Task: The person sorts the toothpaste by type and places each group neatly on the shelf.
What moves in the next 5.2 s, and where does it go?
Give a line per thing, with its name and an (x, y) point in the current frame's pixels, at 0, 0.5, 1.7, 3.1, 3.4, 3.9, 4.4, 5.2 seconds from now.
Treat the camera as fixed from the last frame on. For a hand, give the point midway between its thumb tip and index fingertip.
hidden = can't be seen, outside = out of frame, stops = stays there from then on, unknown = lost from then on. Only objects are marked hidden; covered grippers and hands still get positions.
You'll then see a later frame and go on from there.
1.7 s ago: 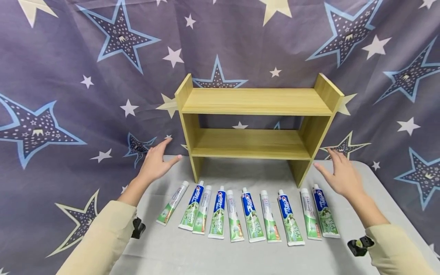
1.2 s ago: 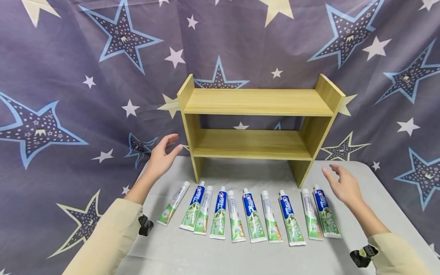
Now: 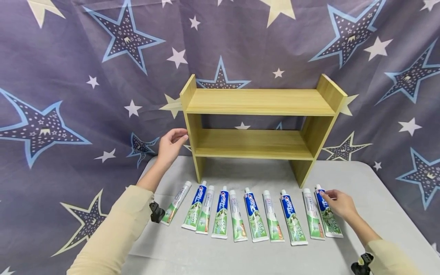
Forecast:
blue and green Crest toothpaste tube: (327, 212) (327, 212) (327, 212) (330, 210) (328, 211) (316, 208) (305, 201) (302, 187)
right hand: (319, 193) (322, 200) (321, 207) (325, 206) (322, 206) (306, 204) (296, 196) (295, 181)

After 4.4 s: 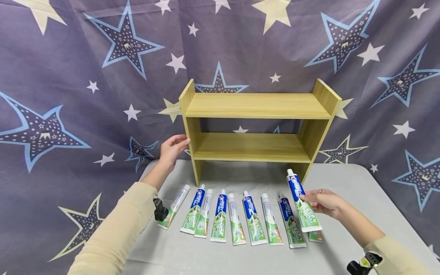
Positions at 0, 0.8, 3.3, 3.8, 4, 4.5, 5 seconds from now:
blue and green Crest toothpaste tube: (302, 202) (299, 188) (311, 112) (307, 99) (305, 99) stops
right hand: (294, 198) (292, 183) (305, 107) (299, 96) (297, 99) (294, 99) (303, 99)

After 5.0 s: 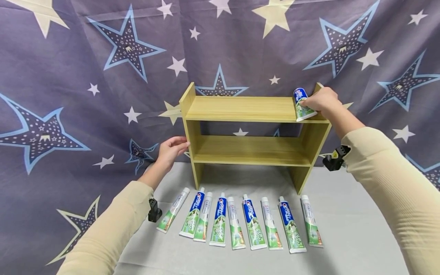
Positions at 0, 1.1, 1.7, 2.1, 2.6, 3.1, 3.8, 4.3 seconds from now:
right hand: (304, 103) (299, 100) (307, 116) (305, 153) (304, 188) (304, 203) (306, 215) (302, 217)

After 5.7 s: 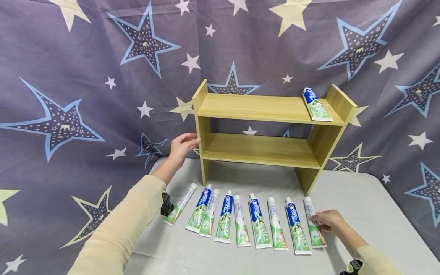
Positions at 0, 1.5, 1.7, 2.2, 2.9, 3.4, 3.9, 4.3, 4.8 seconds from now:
white and green toothpaste tube: (314, 223) (312, 216) (309, 214) (302, 207) (299, 196) (300, 183) (299, 174) (299, 167) (298, 159)
right hand: (308, 217) (304, 210) (300, 207) (293, 201) (291, 189) (290, 177) (288, 169) (291, 160) (294, 154)

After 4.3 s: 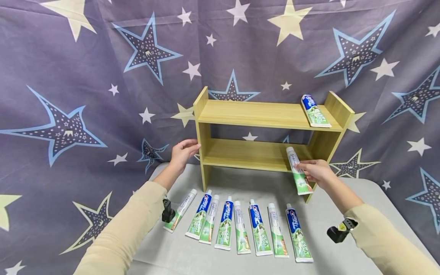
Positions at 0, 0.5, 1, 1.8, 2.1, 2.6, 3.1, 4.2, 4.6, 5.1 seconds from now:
white and green toothpaste tube: (298, 172) (297, 164) (297, 159) (297, 157) stops
right hand: (291, 165) (293, 159) (293, 156) (295, 153) (296, 153) (296, 154) (297, 169) (295, 221) (294, 224) (292, 225)

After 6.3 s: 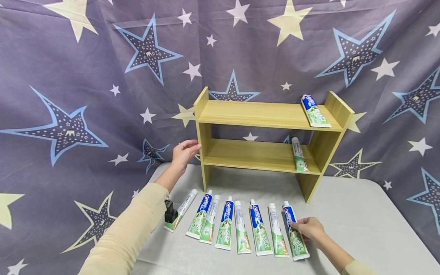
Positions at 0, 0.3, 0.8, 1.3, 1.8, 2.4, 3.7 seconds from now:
blue and green Crest toothpaste tube: (294, 232) (294, 227) (295, 220) (295, 215) (293, 208) (292, 199) (293, 170)
right hand: (289, 224) (288, 220) (287, 213) (287, 208) (283, 203) (284, 192) (289, 164)

